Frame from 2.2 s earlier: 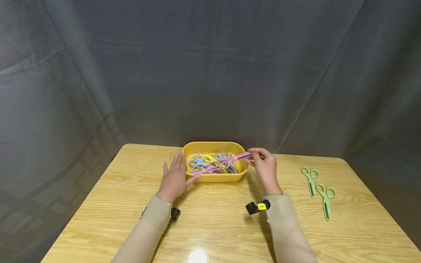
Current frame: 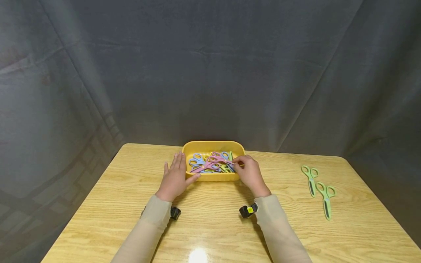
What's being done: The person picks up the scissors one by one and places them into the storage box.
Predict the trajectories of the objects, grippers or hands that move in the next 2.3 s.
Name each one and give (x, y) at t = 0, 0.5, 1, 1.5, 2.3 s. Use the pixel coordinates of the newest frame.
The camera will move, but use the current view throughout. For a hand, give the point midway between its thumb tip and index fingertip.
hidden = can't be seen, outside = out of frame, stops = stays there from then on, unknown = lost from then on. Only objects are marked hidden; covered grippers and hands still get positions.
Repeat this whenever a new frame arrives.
right hand: (237, 164) (235, 166) (235, 166) (238, 165) (266, 159)

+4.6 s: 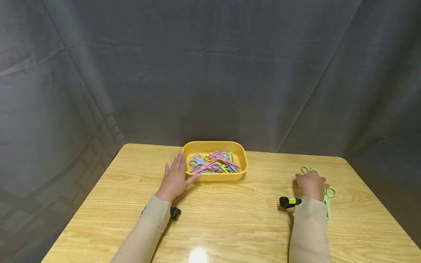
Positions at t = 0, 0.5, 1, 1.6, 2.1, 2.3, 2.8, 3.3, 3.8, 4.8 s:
green scissors: (311, 180) (310, 180) (308, 179) (303, 178) (298, 176) (297, 175) (293, 173) (291, 171) (286, 164) (271, 153)
right hand: (309, 178) (311, 185) (311, 185) (308, 184) (304, 178) (303, 178) (299, 177) (296, 174) (292, 168) (278, 156)

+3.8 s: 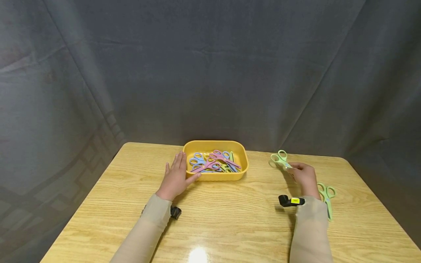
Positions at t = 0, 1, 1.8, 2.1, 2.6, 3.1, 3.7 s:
green scissors: (287, 164) (272, 152) (264, 152) (260, 154) (252, 158) (247, 160) (241, 159)
right hand: (293, 168) (278, 156) (270, 155) (266, 157) (258, 161) (254, 163) (249, 161)

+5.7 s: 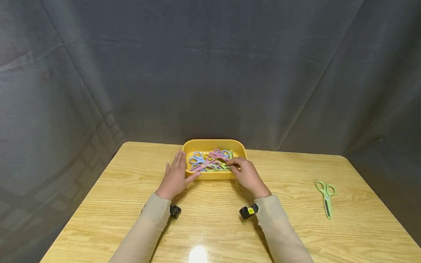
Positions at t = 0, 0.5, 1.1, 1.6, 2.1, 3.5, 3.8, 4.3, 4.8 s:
right hand: (231, 167) (230, 167) (230, 168) (232, 167) (242, 162) (287, 166) (286, 169) (297, 171) (313, 173)

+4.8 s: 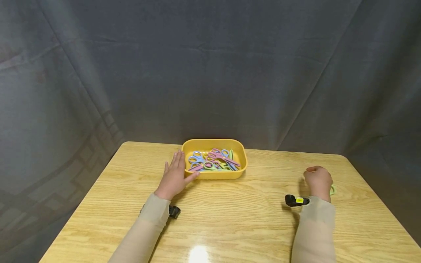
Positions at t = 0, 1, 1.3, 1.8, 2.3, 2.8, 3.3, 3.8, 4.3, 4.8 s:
green scissors: (326, 197) hidden hidden hidden (316, 186) (313, 183) (310, 181) (308, 179) (308, 178) (302, 173)
right hand: (313, 173) (315, 179) (314, 180) (313, 180) (317, 178) (320, 176) (319, 176) (316, 175) (309, 177) (303, 171)

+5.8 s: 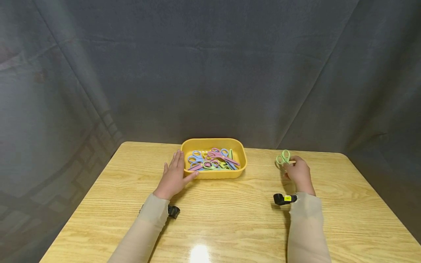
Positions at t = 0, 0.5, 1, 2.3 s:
green scissors: (291, 163) (288, 160) (283, 159) (269, 153)
right hand: (292, 163) (292, 159) (286, 158) (273, 153)

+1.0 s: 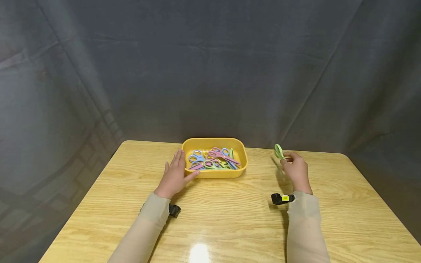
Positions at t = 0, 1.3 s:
green scissors: (284, 159) (270, 153)
right hand: (287, 158) (274, 153)

